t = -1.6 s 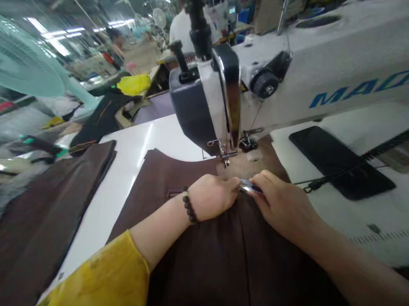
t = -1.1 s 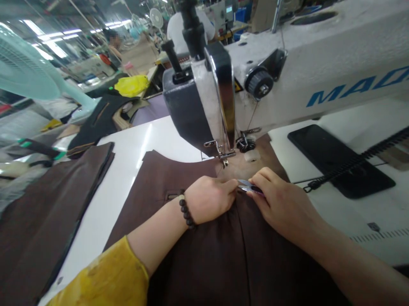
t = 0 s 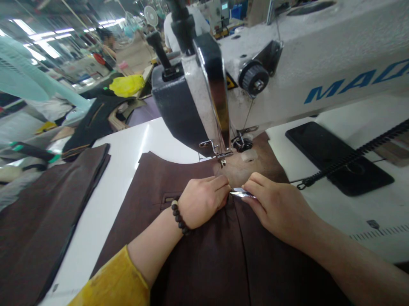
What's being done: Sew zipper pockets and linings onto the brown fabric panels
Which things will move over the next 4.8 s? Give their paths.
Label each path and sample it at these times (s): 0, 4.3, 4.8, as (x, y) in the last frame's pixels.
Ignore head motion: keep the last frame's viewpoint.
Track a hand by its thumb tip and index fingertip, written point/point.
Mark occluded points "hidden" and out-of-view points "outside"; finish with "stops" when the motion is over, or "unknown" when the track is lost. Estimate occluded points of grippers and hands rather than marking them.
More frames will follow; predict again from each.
brown fabric panel with zipper pocket: (216, 234) (207, 210) (207, 209)
pink-handled thread snips: (245, 195) hidden (392, 174)
left hand: (231, 191)/(228, 193) (225, 182)/(223, 170) (226, 182)/(223, 171)

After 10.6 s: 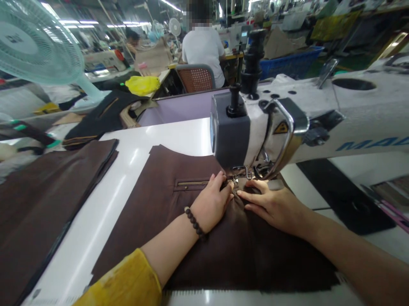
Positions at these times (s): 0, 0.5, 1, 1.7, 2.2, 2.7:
brown fabric panel with zipper pocket: (214, 219) (216, 218) (214, 219) (214, 217) (214, 215) (213, 211)

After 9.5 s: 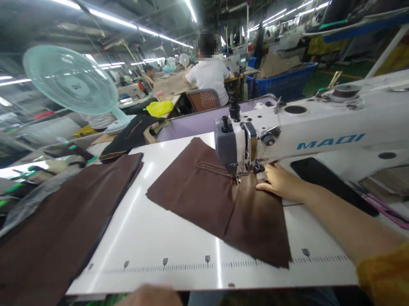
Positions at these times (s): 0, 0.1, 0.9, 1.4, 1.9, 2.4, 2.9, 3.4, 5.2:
brown fabric panel with zipper pocket: (222, 197) (224, 196) (220, 201) (219, 204) (218, 203) (219, 202) (218, 201) (215, 199) (214, 197)
left hand: (179, 295)/(188, 275) (180, 234)/(190, 230) (234, 210)/(239, 195) (239, 206)/(240, 197) (244, 205)/(242, 190) (242, 203)/(240, 190) (237, 205)/(244, 198) (240, 215)/(245, 205) unknown
right hand: (257, 184)/(257, 176) (256, 177)/(257, 171) (266, 220)/(250, 207) (259, 220)/(242, 206) (255, 224)/(238, 207) (255, 223)/(239, 206) (257, 222)/(241, 208) (271, 266)/(249, 247) outside

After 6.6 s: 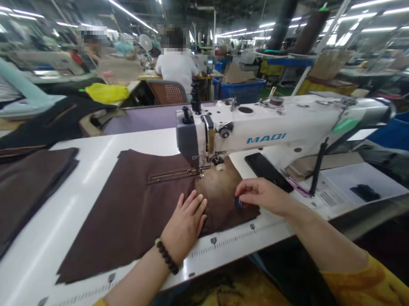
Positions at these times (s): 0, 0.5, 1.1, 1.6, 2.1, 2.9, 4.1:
small black label: (238, 203) (212, 199) (211, 199) (210, 198) (209, 200) (209, 203) (209, 204)
right hand: (239, 197)/(237, 197) (222, 197)/(213, 198) (227, 204)/(212, 202) (225, 210)/(210, 202) (227, 216)/(209, 208) (228, 215)/(209, 209) (227, 209)/(212, 209)

